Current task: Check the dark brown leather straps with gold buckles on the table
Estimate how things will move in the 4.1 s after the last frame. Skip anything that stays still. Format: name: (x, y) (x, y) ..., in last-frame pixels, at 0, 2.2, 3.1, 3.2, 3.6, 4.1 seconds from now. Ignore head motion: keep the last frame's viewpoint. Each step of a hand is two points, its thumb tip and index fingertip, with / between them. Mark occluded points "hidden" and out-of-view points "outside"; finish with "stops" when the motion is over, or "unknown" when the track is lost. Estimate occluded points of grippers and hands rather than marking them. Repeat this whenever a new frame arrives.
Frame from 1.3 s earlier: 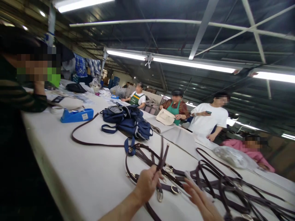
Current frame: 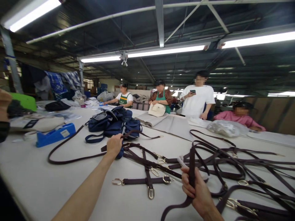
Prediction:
long brown leather strap: (191, 178) (145, 179) (160, 193) (160, 191) (156, 186) (154, 183)
short brown strap with gold buckle: (147, 173) (145, 180) (150, 205) (150, 204) (151, 192) (147, 188)
thin brown strap with gold clip: (134, 133) (117, 170) stops
left hand: (121, 138)/(122, 136) (142, 163)/(147, 174) (158, 194)/(158, 206) (156, 196)/(156, 202) (151, 192)/(151, 198) (151, 182)/(149, 190)
right hand: (194, 167)/(182, 170) (152, 180)/(146, 186) (171, 168)/(164, 165) (172, 167)/(165, 165) (157, 178)/(155, 183) (158, 173)/(158, 176)

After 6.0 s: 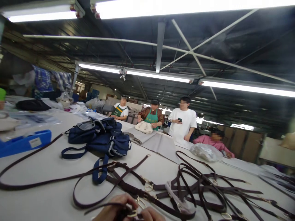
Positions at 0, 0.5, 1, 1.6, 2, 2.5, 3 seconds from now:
long brown leather strap: (127, 211) outside outside outside outside (143, 218) (136, 220)
short brown strap with gold buckle: (130, 214) outside outside outside (138, 220) (135, 217) (130, 217)
left hand: (129, 193)/(135, 206) outside outside outside outside outside outside

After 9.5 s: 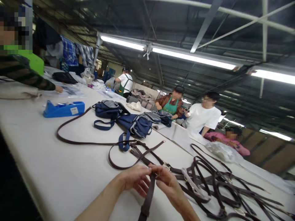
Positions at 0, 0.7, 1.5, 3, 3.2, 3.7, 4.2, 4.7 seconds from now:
short brown strap with gold buckle and clasp: (148, 196) (123, 171) (133, 184) hidden (127, 167) (123, 174) (120, 181) (117, 166)
thin brown strap with gold clip: (129, 166) (129, 166) (147, 174) (214, 187) hidden hidden hidden hidden
left hand: (154, 171)/(153, 177) (123, 144)/(125, 146) (145, 166)/(141, 175) unknown
right hand: (154, 182)/(151, 172) (141, 164)/(137, 158) (154, 180)/(147, 173) (192, 147)/(178, 153) unknown

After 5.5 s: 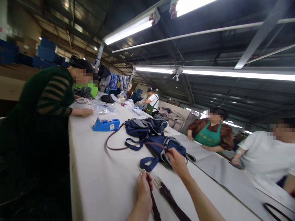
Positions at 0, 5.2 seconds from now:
short brown strap with gold buckle and clasp: (153, 204) outside
long curved brown leather strap: (127, 147) (192, 214)
left hand: (146, 167)/(148, 176) (184, 190)/(176, 188)
right hand: (171, 153)/(171, 154) outside/(206, 210)

